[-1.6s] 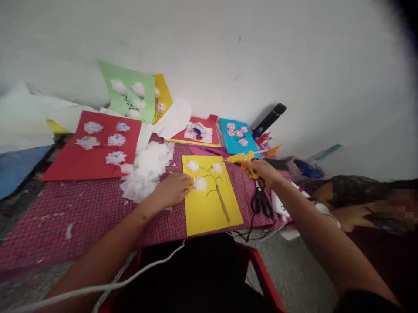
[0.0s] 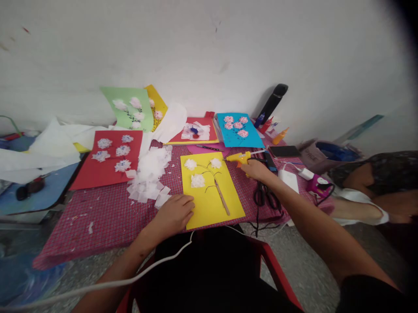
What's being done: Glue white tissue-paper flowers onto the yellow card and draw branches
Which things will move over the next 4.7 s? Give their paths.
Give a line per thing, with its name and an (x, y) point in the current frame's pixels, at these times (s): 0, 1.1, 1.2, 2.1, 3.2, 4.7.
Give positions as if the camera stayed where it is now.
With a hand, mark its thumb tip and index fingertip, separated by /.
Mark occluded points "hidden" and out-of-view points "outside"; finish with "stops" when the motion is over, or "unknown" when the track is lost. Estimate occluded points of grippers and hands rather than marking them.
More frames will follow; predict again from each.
yellow hot glue gun: (241, 158) (233, 168) stops
thin wooden stick: (222, 197) (219, 188) (219, 188) (207, 196) (204, 142) (211, 148)
small white tissue-paper piece: hidden hidden hidden (190, 183) (204, 157) (211, 162)
left hand: (192, 212)/(194, 210) (166, 191)/(167, 191) (166, 192)/(165, 194) (193, 189)/(188, 180) (201, 160)/(204, 156) (205, 160)/(208, 159)
right hand: (239, 167)/(243, 171) (220, 195)/(221, 190) (223, 195)/(222, 188) (205, 200)/(199, 194) (201, 149)/(204, 154) (207, 153)/(210, 157)

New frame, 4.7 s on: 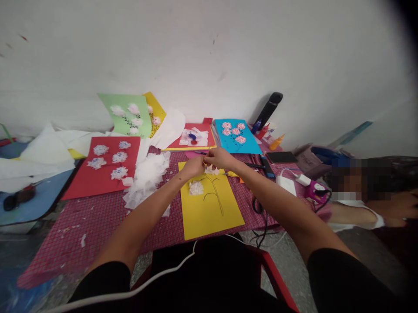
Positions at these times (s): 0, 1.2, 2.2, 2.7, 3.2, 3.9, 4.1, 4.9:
thin wooden stick: (209, 155) (211, 154) hidden hidden hidden hidden (205, 143) (240, 191)
right hand: (205, 160)/(208, 164) (208, 162)/(208, 165) (205, 162)/(205, 164) (202, 165)/(198, 160) (202, 164)/(201, 163) (200, 162)/(204, 164) (204, 152)/(206, 155) (240, 192)/(236, 191)

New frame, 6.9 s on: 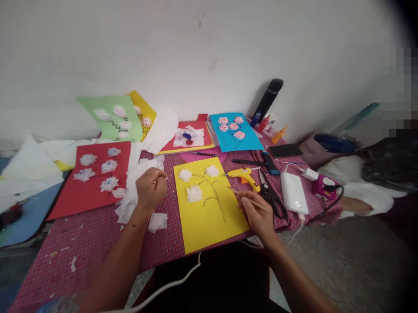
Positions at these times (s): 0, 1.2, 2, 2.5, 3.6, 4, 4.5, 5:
thin wooden stick: (241, 196) (227, 183) (227, 181) (226, 182) (236, 201) stops
left hand: (159, 177)/(167, 180) (165, 180)/(172, 182) (167, 181)/(174, 182) (167, 181)/(174, 182) (212, 175)/(210, 175) (214, 174)/(216, 168) (215, 175)/(215, 162) (217, 178)/(220, 163)
right hand: (242, 197)/(238, 194) (224, 185)/(221, 184) (224, 185)/(221, 184) (223, 185)/(220, 183) (235, 205)/(230, 203) stops

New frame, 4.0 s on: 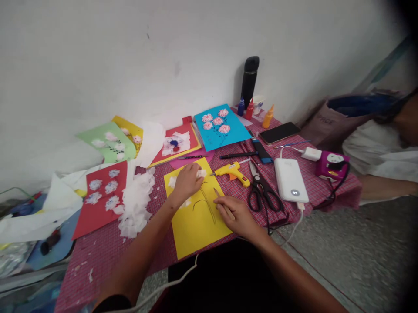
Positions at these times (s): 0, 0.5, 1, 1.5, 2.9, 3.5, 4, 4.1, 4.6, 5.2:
yellow hot glue gun: (233, 171) (233, 171) (233, 171) (233, 171) (230, 171) (234, 169) (232, 170) (231, 172) (231, 171) (248, 172)
thin wooden stick: (222, 201) (223, 201) (223, 201) (216, 206) (207, 221) stops
left hand: (201, 177)/(201, 171) (202, 177)/(200, 164) (204, 180)/(205, 164) (142, 186)/(145, 183) (122, 199)/(124, 195) (125, 198)/(125, 195) (121, 197)/(122, 194) (122, 197)/(122, 193) (126, 196)/(125, 194) (126, 196)/(126, 193)
right hand: (219, 205)/(213, 205) (219, 206)/(213, 206) (219, 206)/(214, 205) (220, 205)/(216, 201) (236, 180)/(237, 172) (241, 176)/(239, 168) (238, 180)/(239, 171) (237, 181)/(238, 172) (241, 182)/(243, 179) (241, 189)/(245, 184)

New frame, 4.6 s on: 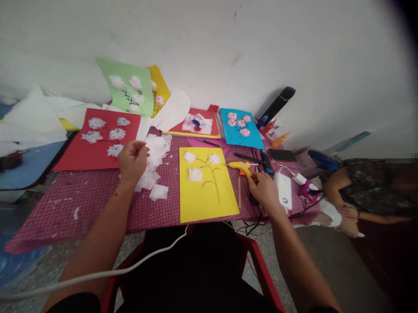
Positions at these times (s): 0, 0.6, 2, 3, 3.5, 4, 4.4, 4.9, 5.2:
yellow hot glue gun: (242, 167) (266, 171) (239, 174) (239, 175) (238, 175) (240, 174) (242, 173) (242, 177) (238, 177)
left hand: (145, 148)/(144, 145) (145, 148)/(145, 144) (173, 171)/(179, 168) (179, 179)/(184, 176) stops
right hand: (250, 178)/(250, 177) (257, 182)/(259, 179) (237, 182)/(235, 182) stops

